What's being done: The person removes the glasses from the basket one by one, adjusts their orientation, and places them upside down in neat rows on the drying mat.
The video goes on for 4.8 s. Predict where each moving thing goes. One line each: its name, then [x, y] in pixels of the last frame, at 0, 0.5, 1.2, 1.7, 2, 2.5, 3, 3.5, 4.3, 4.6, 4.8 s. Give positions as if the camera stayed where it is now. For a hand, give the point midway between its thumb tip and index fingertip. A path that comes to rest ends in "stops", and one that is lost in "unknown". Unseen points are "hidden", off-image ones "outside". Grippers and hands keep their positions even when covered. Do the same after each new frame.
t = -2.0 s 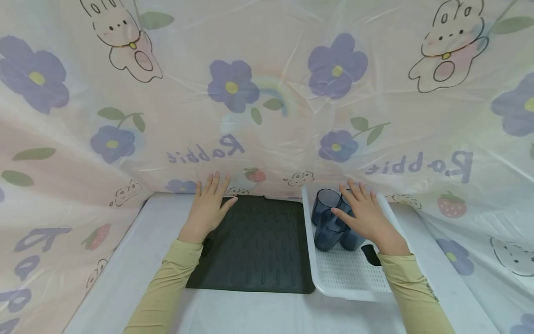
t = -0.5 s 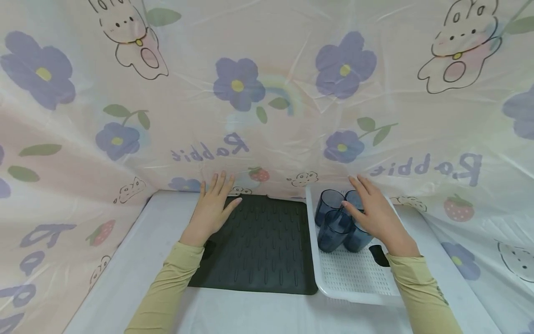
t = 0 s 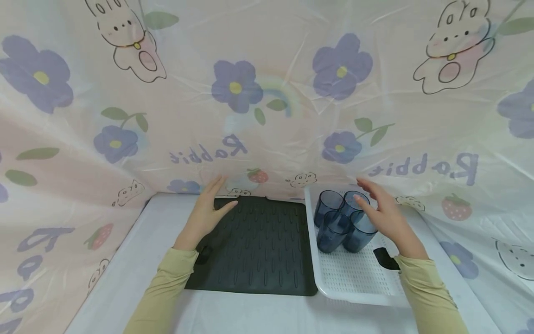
left hand: [232, 190] [224, 189] [222, 199] [219, 209] [218, 211] [217, 211] [219, 211] [222, 212] [225, 215] stops
right hand: [359, 188] [372, 190] [383, 200] [383, 206] [382, 208] [380, 209] [377, 210] [368, 220] [366, 227] [366, 229] [367, 232]

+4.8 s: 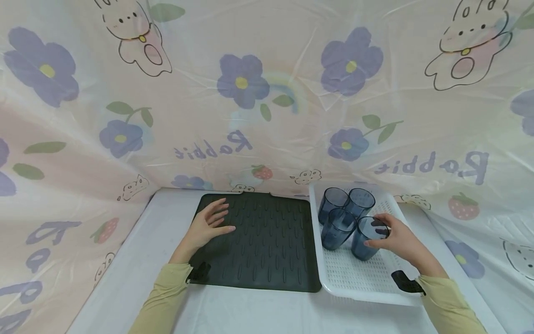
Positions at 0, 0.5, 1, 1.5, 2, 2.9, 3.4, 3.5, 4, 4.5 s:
blue translucent glass: [369, 238] [375, 235] [376, 229] [374, 224] [368, 216] [327, 209] [306, 209] [303, 210] [292, 211] [287, 213]
left hand: [230, 214] [231, 214] [232, 214] [231, 215] [236, 216] [247, 219] [253, 221] [254, 222] unknown
right hand: [373, 230] [379, 226] [382, 219] [380, 212] [374, 205] [333, 201] [315, 203] [312, 203] [303, 204] [300, 206]

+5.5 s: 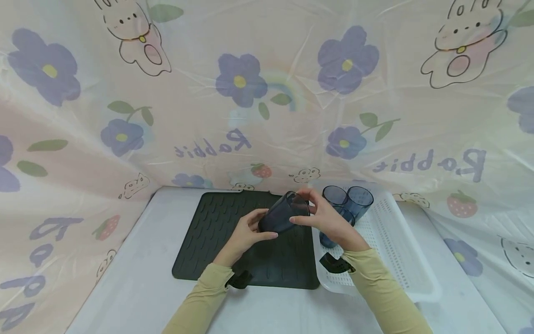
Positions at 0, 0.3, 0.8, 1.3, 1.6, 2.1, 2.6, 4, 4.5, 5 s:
blue translucent glass: [283, 212] [276, 214] [270, 217] [269, 218] [264, 216] [238, 213] [210, 212] [190, 218] stops
left hand: [274, 223] [267, 220] [258, 216] [257, 216] [252, 216] [226, 213] [196, 213] [178, 216] [180, 213] [184, 214]
right hand: [296, 206] [295, 208] [290, 215] [289, 217] [304, 204] [330, 207] [343, 211] [362, 207] [366, 206] [366, 207]

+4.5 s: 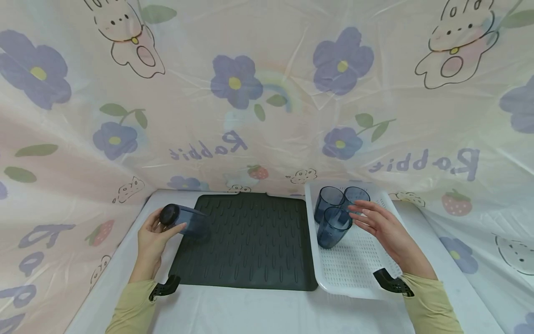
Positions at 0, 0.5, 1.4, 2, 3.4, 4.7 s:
blue translucent glass: [184, 221] [188, 221] [192, 222] [194, 222] stops
left hand: [176, 217] [180, 218] [186, 215] [191, 214] [193, 210] [193, 209]
right hand: [363, 207] [363, 207] [362, 207] [360, 207] [354, 206] [343, 217]

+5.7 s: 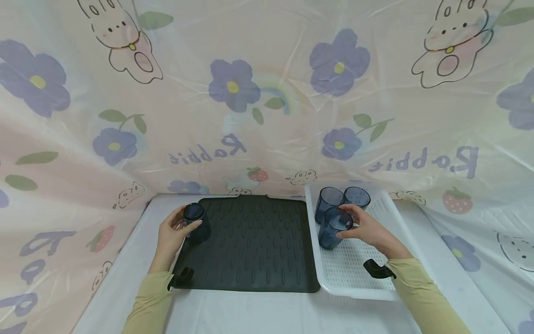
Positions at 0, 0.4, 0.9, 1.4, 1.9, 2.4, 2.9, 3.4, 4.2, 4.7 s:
blue translucent glass: [335, 228] [335, 229] [335, 230] [335, 231] [336, 232] [337, 235] [338, 236] [339, 236] [345, 225] [344, 215]
right hand: [342, 221] [342, 223] [340, 223] [341, 224] [342, 225] [343, 228] [344, 229] [344, 229] [353, 219] [352, 210]

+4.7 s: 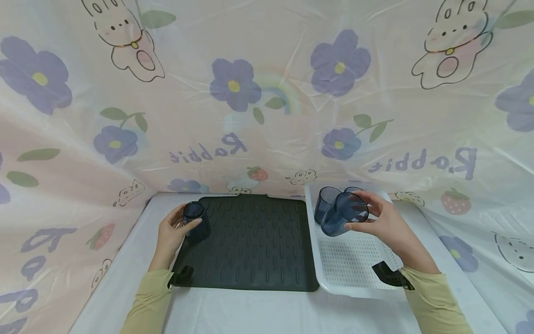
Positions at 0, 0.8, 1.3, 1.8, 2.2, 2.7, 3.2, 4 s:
blue translucent glass: [344, 214] [335, 206] [328, 200] [314, 198] [305, 199] [297, 202] [289, 203] [286, 204]
left hand: [193, 212] [193, 213] [193, 213] [193, 212] [192, 213] [193, 213] [189, 215] [191, 224]
right hand: [352, 209] [344, 199] [337, 193] [324, 190] [316, 191] [307, 194] [299, 195] [297, 197]

